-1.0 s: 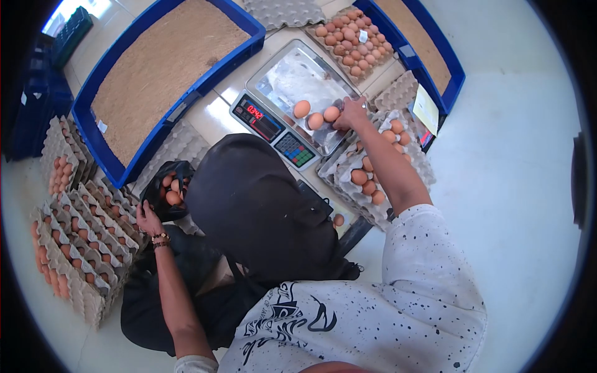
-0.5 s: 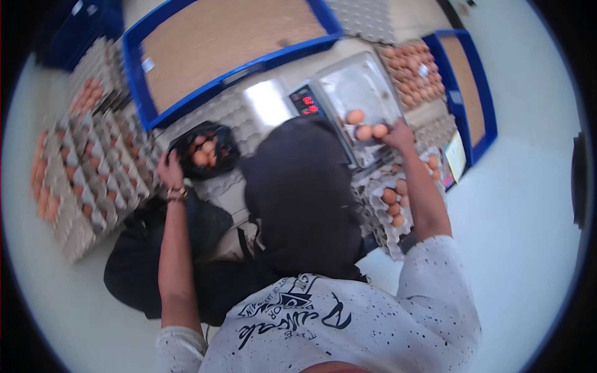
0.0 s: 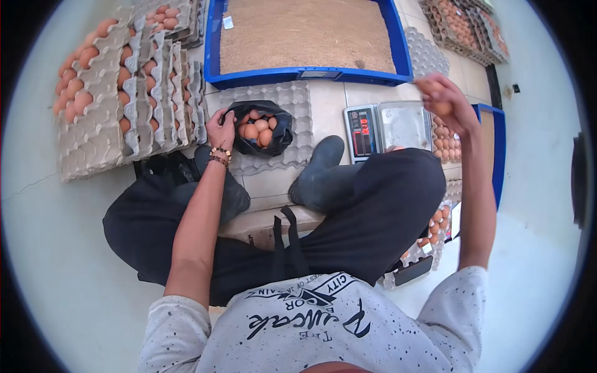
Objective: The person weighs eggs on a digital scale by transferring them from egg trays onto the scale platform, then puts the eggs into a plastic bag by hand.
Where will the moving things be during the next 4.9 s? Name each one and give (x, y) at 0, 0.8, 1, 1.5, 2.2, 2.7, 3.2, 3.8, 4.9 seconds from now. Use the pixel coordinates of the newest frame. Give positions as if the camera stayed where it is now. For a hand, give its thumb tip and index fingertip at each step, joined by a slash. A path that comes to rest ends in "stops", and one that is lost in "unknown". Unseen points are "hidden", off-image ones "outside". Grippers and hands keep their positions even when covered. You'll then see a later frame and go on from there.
first handful of brown eggs: (436, 98) (241, 147) (238, 147) (242, 160) (237, 137) hidden hidden hidden hidden
second handful of brown eggs: (395, 149) (395, 149) (395, 149) (395, 149) (395, 149) (395, 149) (395, 149) (399, 155) (337, 66)
black plastic bag: (258, 129) (253, 127) (254, 127) (250, 130) (252, 130) (258, 128) (251, 124) (245, 117) (257, 130)
left hand: (231, 111)/(231, 108) (222, 114)/(221, 110) (223, 118)/(223, 115) (218, 117)/(218, 117) (220, 117)/(220, 116) (221, 115)/(220, 111) (223, 112)/(221, 116) (227, 114)/(227, 117) (229, 111)/(228, 108)
right hand: (433, 96)/(425, 83) (229, 146)/(226, 140) (225, 151)/(224, 142) (233, 166)/(230, 145) (235, 121)/(234, 124) (234, 127)/(238, 122) (495, 179)/(495, 167) (399, 150)/(414, 159) (326, 86)/(329, 78)

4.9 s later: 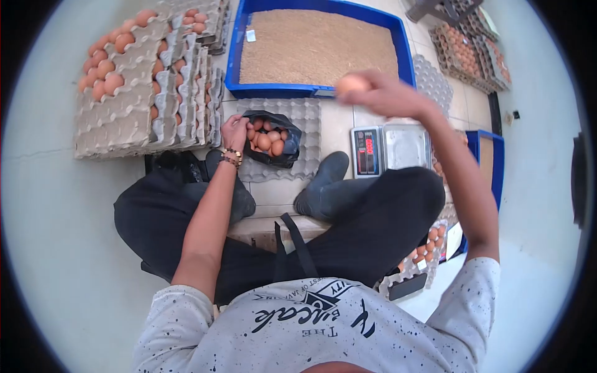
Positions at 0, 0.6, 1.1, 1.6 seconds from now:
second handful of brown eggs: (352, 87) (261, 129) (258, 129) (261, 134)
right hand: (343, 102)/(344, 96) (250, 135)/(268, 125) (255, 137)/(270, 123) (263, 146)/(274, 125)

